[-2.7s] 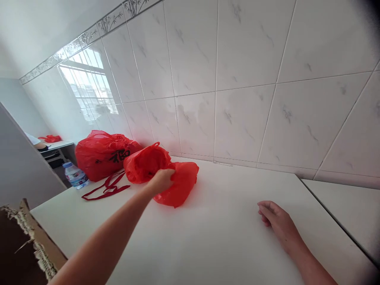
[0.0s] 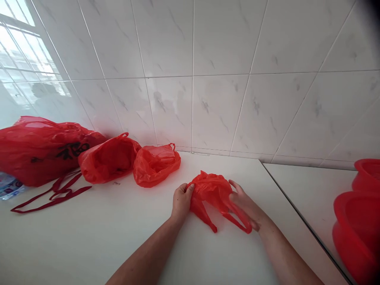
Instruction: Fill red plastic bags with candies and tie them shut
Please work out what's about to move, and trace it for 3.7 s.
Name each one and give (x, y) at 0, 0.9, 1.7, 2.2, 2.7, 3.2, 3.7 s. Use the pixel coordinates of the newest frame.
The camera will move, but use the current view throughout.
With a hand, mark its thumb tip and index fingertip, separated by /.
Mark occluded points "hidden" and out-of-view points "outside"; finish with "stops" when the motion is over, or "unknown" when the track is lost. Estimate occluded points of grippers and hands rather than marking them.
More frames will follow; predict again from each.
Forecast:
red plastic bag: (213, 196) (225, 197) (241, 199) (225, 203) (219, 199) (226, 210) (225, 209)
left hand: (195, 184)/(191, 195) (190, 196)/(197, 186) (216, 201)/(216, 204) (184, 175)/(185, 186) (226, 215)/(231, 216) (205, 218)/(205, 219) (201, 194)/(203, 193)
right hand: (228, 193)/(228, 181) (241, 186)/(238, 189) (213, 198)/(215, 204) (232, 193)/(235, 208) unknown

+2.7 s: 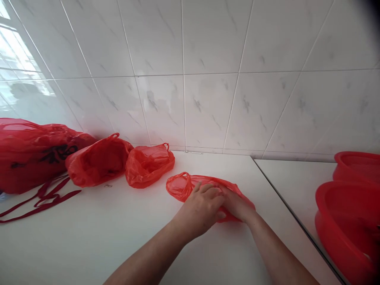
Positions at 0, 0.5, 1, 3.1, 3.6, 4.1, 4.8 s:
red plastic bag: (211, 196) (218, 206) (217, 206) (221, 209) (221, 210) (222, 210) (222, 213)
handful of wrapped candies: hidden outside outside hidden hidden (353, 208) (213, 213)
left hand: (217, 211)/(222, 212) (197, 215)/(197, 216) (193, 192)/(196, 191) (190, 191)/(186, 186) (190, 192)/(185, 187) (190, 193)/(187, 188) (189, 193)/(190, 191)

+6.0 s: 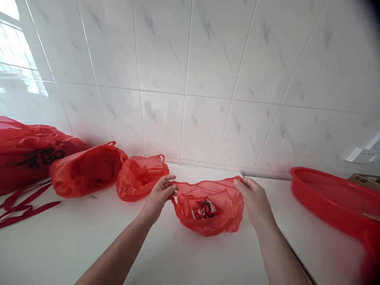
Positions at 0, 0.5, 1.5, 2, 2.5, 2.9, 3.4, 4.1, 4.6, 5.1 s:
red plastic bag: (209, 207) (209, 204) (208, 221) (209, 222) (207, 220) (208, 218) (208, 213) (212, 216) (210, 215) (210, 222)
handful of wrapped candies: (205, 210) (203, 198) hidden hidden hidden hidden hidden hidden hidden hidden
left hand: (178, 185)/(176, 179) (188, 162)/(191, 153) (200, 190)/(205, 197) (200, 188)/(200, 192) (199, 187)/(200, 190) (183, 205)/(180, 212) (172, 221)/(174, 214) (198, 202)/(200, 207) (189, 185)/(187, 192) (204, 194)/(203, 188)
right hand: (235, 180)/(236, 187) (251, 163)/(242, 168) (212, 173)/(198, 184) (209, 191)/(203, 176) (213, 179)/(204, 177) (228, 181)/(223, 175) (226, 181)/(224, 178) (219, 188)/(215, 188) (214, 183)/(214, 201) (200, 194)/(198, 197)

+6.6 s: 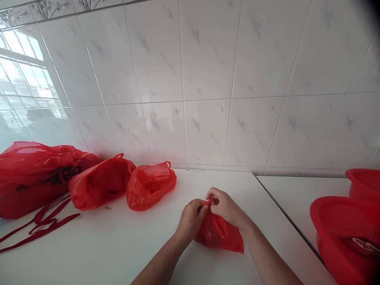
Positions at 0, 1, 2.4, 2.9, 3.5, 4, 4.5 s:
red plastic bag: (220, 230) (221, 226) (137, 216) hidden hidden hidden hidden
red plastic bag: (151, 186) (151, 186) (151, 186) (151, 186) (151, 186) (155, 186) (143, 191)
left hand: (205, 206)/(204, 215) (207, 218)/(212, 211) (115, 206)/(124, 200) unknown
right hand: (213, 209)/(209, 203) (214, 197)/(213, 191) (229, 191)/(228, 198) (222, 196)/(224, 200) (221, 196)/(221, 199) (221, 195)/(219, 198) (221, 195)/(218, 197)

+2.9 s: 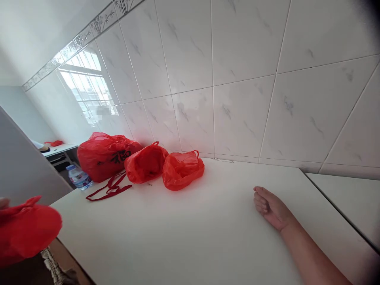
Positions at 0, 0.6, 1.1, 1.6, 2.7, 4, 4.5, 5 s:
red plastic bag: (182, 170) (182, 170) (185, 171) (175, 173) (161, 186) stops
red plastic bag: hidden hidden hidden hidden (228, 176) (234, 202) (235, 203) (240, 205)
right hand: (256, 188)/(257, 193) (254, 188)/(254, 192) (254, 187)/(252, 190) (254, 187)/(251, 189) (261, 184)/(260, 187) (250, 174)/(247, 177) (235, 202)/(232, 203) (243, 194)/(240, 191)

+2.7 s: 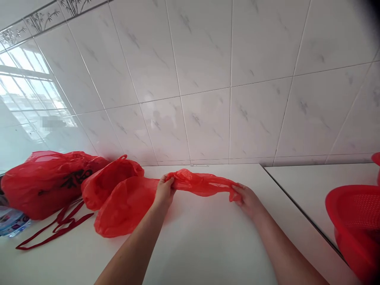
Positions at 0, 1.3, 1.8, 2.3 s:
red plastic bag: (202, 183) (206, 211) (209, 210) (214, 210)
left hand: (176, 178)/(173, 177) (189, 198)/(194, 201) (175, 197)/(174, 191) (208, 226)/(208, 215)
right hand: (231, 185)/(231, 188) (218, 179)/(216, 182) (210, 208)/(208, 210) (216, 199)/(214, 196)

